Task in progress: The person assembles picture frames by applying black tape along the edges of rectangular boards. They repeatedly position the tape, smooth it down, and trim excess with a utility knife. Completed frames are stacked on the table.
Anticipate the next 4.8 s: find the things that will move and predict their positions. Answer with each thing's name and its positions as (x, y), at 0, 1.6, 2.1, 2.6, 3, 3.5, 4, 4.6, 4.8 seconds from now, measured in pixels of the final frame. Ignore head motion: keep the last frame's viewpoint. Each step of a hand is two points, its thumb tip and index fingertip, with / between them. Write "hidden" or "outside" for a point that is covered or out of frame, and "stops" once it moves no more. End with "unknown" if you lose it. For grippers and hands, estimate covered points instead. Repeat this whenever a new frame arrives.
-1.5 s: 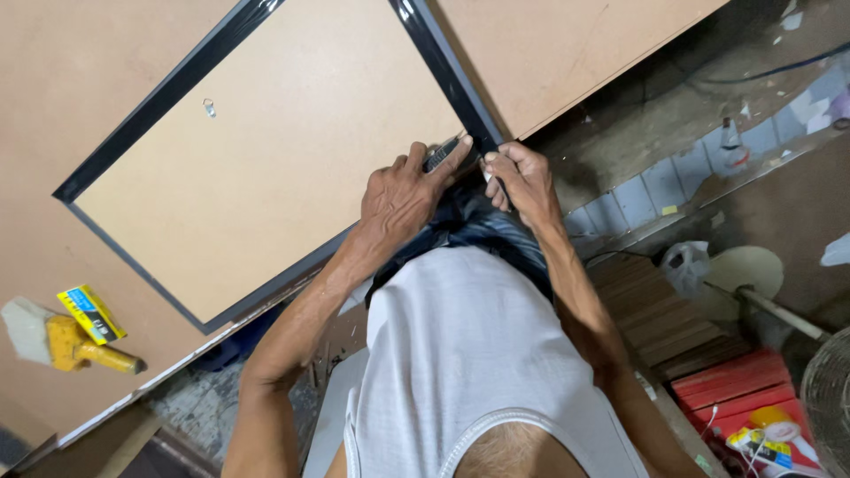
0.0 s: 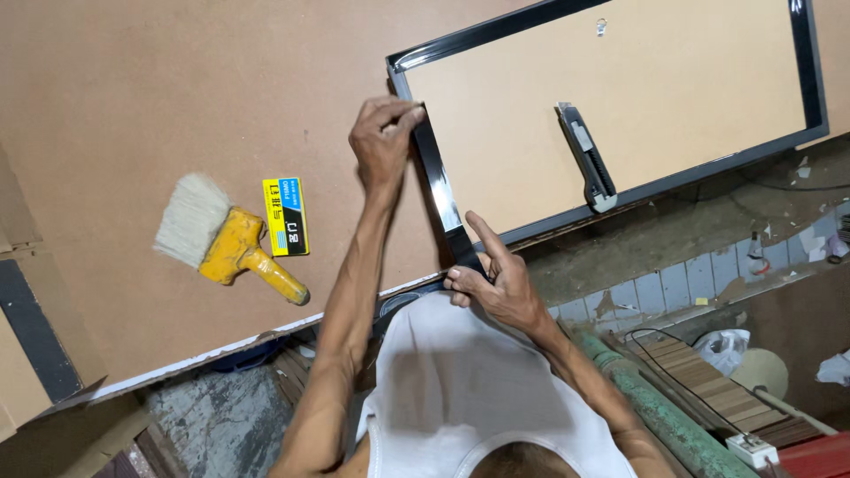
black and grey utility knife: (586, 157) (586, 157) (586, 157) (586, 157) (586, 157) (586, 157) (507, 195) (427, 233) (443, 227)
roll of black tape with red core: (470, 263) (494, 291) (491, 300) (486, 291) (488, 290) (472, 286) (467, 284) (475, 283) (481, 299)
right hand: (457, 264)/(475, 209) (505, 298)/(513, 277) (494, 297)/(504, 284) (480, 266)/(487, 268) (480, 265)/(488, 264) (467, 268)/(464, 267) (463, 267)/(461, 273) (468, 258)/(467, 270) (482, 291)/(483, 299)

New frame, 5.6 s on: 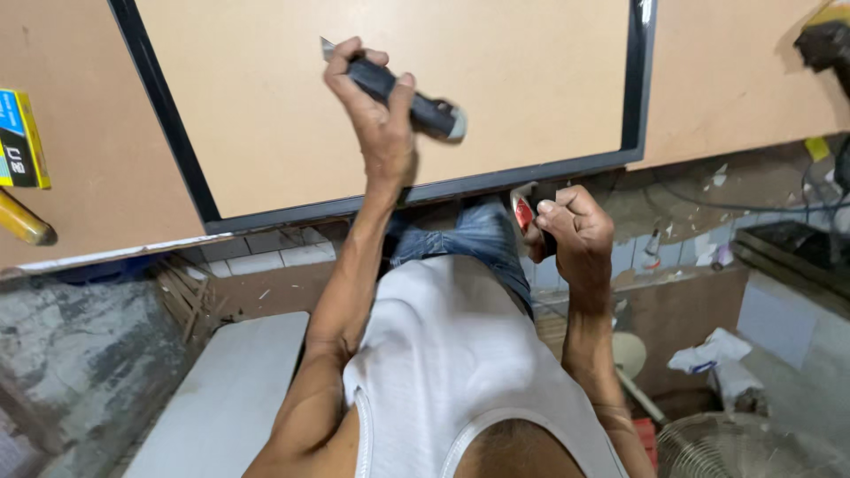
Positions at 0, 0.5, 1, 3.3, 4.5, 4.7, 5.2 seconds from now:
black and grey utility knife: (394, 96) (472, 17) (472, 17) (472, 17) (472, 17) (472, 17) outside
roll of black tape with red core: (534, 220) (534, 131) (477, 182) (636, 132) (631, 132) (630, 136) (617, 140)
left hand: (407, 85)/(356, 49) (502, 136)/(481, 114) (248, 211)/(243, 213) (389, 177)/(359, 160) (209, 210)/(190, 192) (372, 101)/(342, 78) outside
right hand: (546, 205)/(543, 211) (524, 131)/(524, 126) (476, 186)/(445, 152) (624, 125)/(621, 117) (618, 113)/(619, 127) (615, 117)/(616, 131) (607, 124)/(610, 137)

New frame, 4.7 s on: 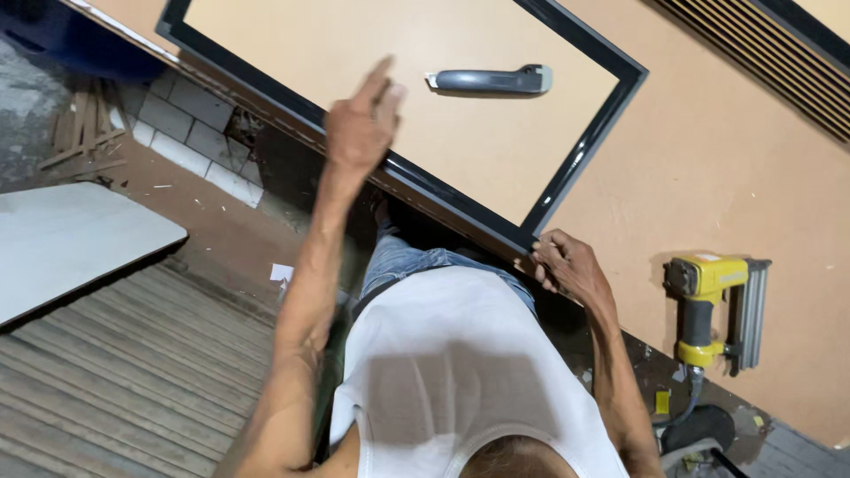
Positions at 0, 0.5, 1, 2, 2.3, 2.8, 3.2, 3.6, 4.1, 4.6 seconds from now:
black-edged picture frame with tan backing: (418, 73) (418, 73) (418, 73) (418, 73) (418, 73) (418, 73) (418, 89) (406, 53) (429, 60) (566, 27)
black and grey utility knife: (489, 81) (538, 86) (518, 257) (501, 281) (497, 279) (495, 217) (494, 220) outside hidden hidden
roll of black tape with red core: (542, 263) (532, 259) (524, 263) (531, 262) (576, 255) (589, 190) (651, 94) (598, 186) (585, 231) (755, 208)
left hand: (389, 88)/(381, 57) (531, 94)/(523, 73) (489, 273)/(507, 224) (481, 304)/(508, 258) (494, 294)/(502, 248) (515, 244)/(469, 190) (506, 242)/(470, 188) (185, 22)/(167, 1) unknown
right hand: (540, 242)/(536, 253) (532, 242)/(529, 253) (529, 249)/(517, 252) (535, 249)/(523, 254) (568, 247)/(578, 230) (545, 187)/(593, 173) (622, 82)/(670, 69) (581, 178)/(603, 177) (568, 218)/(591, 224) (736, 199)/(771, 208)

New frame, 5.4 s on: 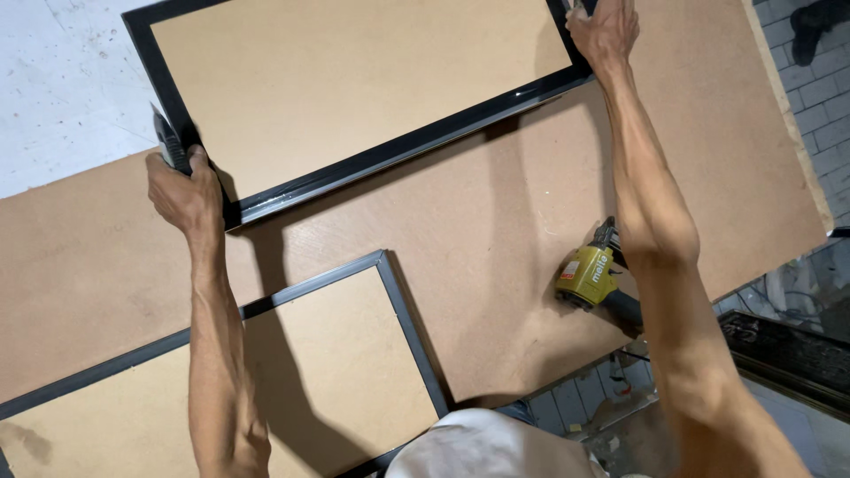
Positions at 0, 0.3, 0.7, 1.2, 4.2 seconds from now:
black-edged picture frame with tan backing: (365, 73) (353, 181) stops
black and grey utility knife: (171, 143) (271, 290) (343, 419) (348, 432) (348, 432)
roll of black tape with red core: (584, 8) (517, 189) (420, 322) (392, 359) (436, 234)
left hand: (198, 147)/(182, 157) (295, 288)/(257, 269) (393, 398)/(362, 370) (370, 362)/(366, 360) (88, 378)/(65, 374)
right hand: (569, 1)/outside (509, 189)/(517, 166) (413, 342)/(410, 316) (378, 384)/(369, 331) (418, 233)/(422, 225)

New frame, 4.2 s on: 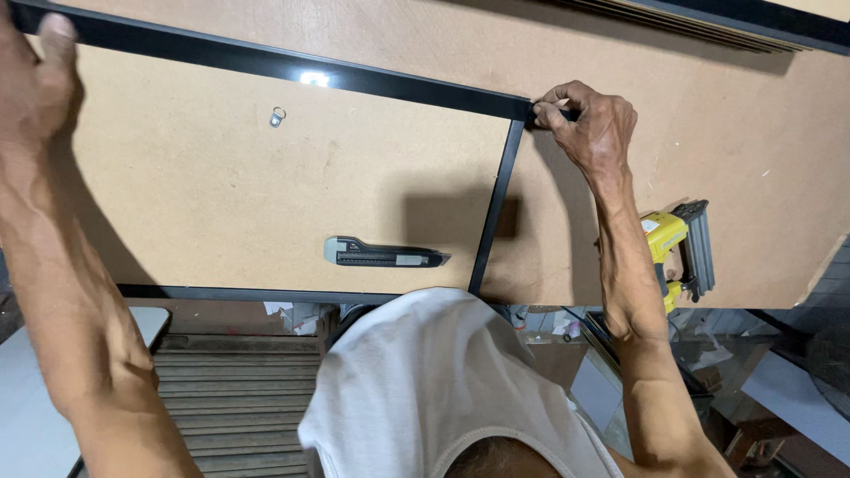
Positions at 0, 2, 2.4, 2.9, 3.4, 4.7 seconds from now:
black and grey utility knife: (386, 254) (386, 254) (379, 241) (524, 197) (533, 154) (427, 226)
roll of black tape with red core: (559, 117) (526, 123) (514, 110) (520, 112) (514, 111) (489, 225)
left hand: (91, 24)/outside (314, 192)/(305, 140) (348, 221)/(345, 179) (448, 183)/(453, 129) (477, 159)/(486, 96) (497, 196)/(494, 188)
right hand: (542, 103)/(551, 98) (514, 127)/(503, 125) (498, 109)/(493, 116) (503, 95)/(503, 109) (510, 98)/(506, 107) (476, 241)/(497, 210)

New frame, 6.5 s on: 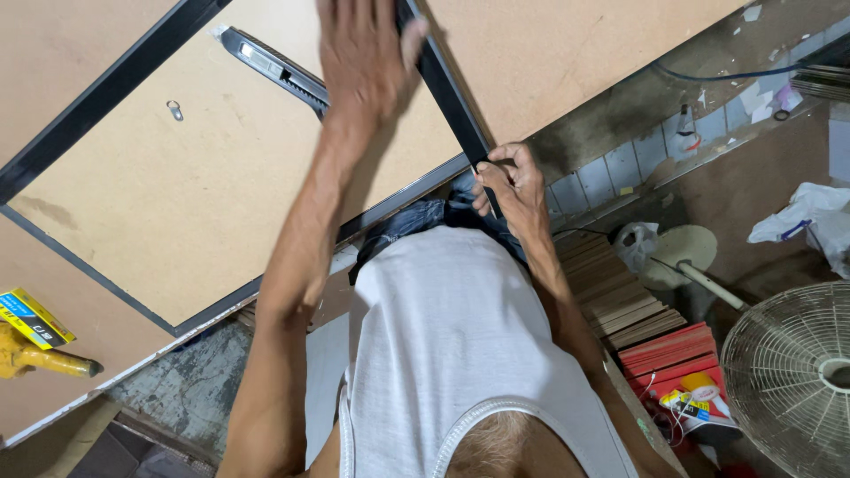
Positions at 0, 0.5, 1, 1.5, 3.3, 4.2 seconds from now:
black and grey utility knife: (282, 73) (282, 73) (287, 63) (440, 174) (279, 180) (199, 243)
roll of black tape with red core: (493, 190) (494, 193) (495, 180) (490, 186) hidden (186, 290)
left hand: (425, 34)/outside (489, 145)/(421, 7) (342, 38)/(281, 2) (427, 186)/(469, 141) (341, 177)/(311, 148) (151, 257)/(148, 252)
right hand: (483, 168)/(493, 158) (486, 169)/(479, 172) (485, 154)/(482, 163) (481, 159)/(476, 169) unknown

